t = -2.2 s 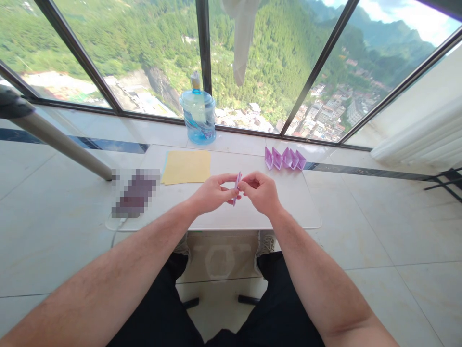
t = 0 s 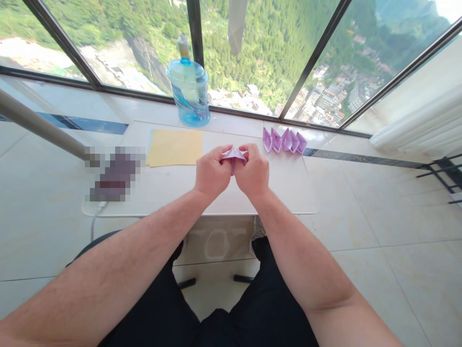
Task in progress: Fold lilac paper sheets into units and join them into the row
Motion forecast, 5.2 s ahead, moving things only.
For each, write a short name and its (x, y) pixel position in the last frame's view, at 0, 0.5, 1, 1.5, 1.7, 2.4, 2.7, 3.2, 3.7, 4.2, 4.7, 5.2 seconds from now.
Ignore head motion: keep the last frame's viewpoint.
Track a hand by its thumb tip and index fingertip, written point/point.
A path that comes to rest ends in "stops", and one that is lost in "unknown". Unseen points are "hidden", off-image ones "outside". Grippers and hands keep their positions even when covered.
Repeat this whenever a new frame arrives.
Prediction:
folded lilac paper boat: (234, 157) (233, 156) (227, 156) (230, 161) (229, 161) (229, 162) (225, 160) (228, 161) (233, 158) (229, 160) (226, 164) (223, 158)
left hand: (231, 160)/(234, 148) (232, 156)/(232, 142) (231, 157)/(228, 145) (234, 158)/(233, 151) (233, 157)/(234, 150) (233, 161)/(235, 151) (236, 163)/(235, 147) (237, 164)/(237, 146) (236, 164)/(231, 162) (229, 154)/(222, 149) (229, 154)/(224, 157) (227, 154)/(224, 158)
right hand: (239, 158)/(239, 151) (243, 160)/(236, 153) (234, 155)/(234, 147) (230, 158)/(231, 153) (230, 156)/(232, 155) (230, 155)/(235, 157) (230, 156)/(233, 157) (231, 154)/(235, 156) (240, 150)/(243, 153) (231, 156)/(232, 161) (231, 156)/(233, 164) (225, 160)/(229, 168)

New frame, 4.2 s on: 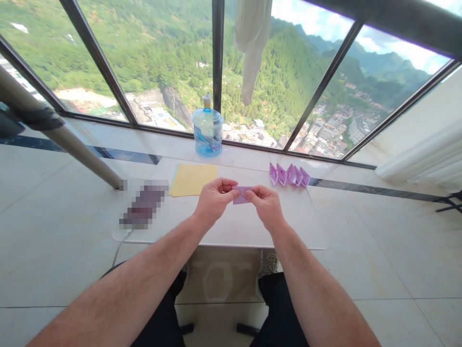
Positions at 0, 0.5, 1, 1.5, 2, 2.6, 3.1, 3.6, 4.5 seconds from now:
folded lilac paper boat: (243, 195) (240, 198) (237, 192) (234, 189) (240, 192) (241, 189) (239, 190) (242, 200) (241, 194)
left hand: (243, 190)/(237, 185) (244, 190)/(239, 192) (241, 190)/(238, 192) (239, 188)/(236, 190) (244, 195)/(240, 196) (247, 191)/(244, 190) (244, 188)/(240, 181) (247, 193)/(243, 194) (242, 182)/(238, 182)

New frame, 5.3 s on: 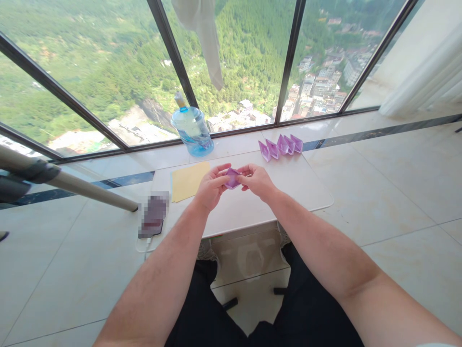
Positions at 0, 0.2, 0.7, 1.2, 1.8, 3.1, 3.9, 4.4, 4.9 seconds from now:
left hand: (233, 178)/(231, 166) (230, 177)/(231, 167) (234, 181)/(234, 172) (235, 184)/(234, 180) (238, 185)/(236, 183) (234, 184)/(234, 181) (228, 184)/(223, 165) (227, 181)/(222, 164) (230, 186)/(233, 182)
right hand: (234, 177)/(238, 173) (234, 175)/(238, 175) (235, 177)/(239, 175) (235, 183)/(238, 183) (237, 182)/(239, 183) (238, 191)/(238, 186) (233, 182)/(237, 179) (238, 180)/(235, 185) (245, 179)/(243, 184)

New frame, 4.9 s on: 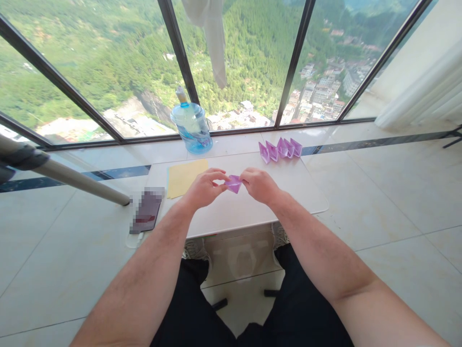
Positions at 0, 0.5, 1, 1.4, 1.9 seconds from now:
folded lilac paper boat: (233, 183) (230, 177) (231, 176) (229, 176) (227, 176)
left hand: (227, 186)/(230, 182) (216, 178)/(215, 179) (219, 175)/(212, 175) (218, 173)/(211, 163) (223, 171)/(221, 172)
right hand: (243, 179)/(241, 185) (245, 179)/(245, 180) (245, 176)/(250, 177) (244, 178)/(247, 171) (242, 177)/(245, 171)

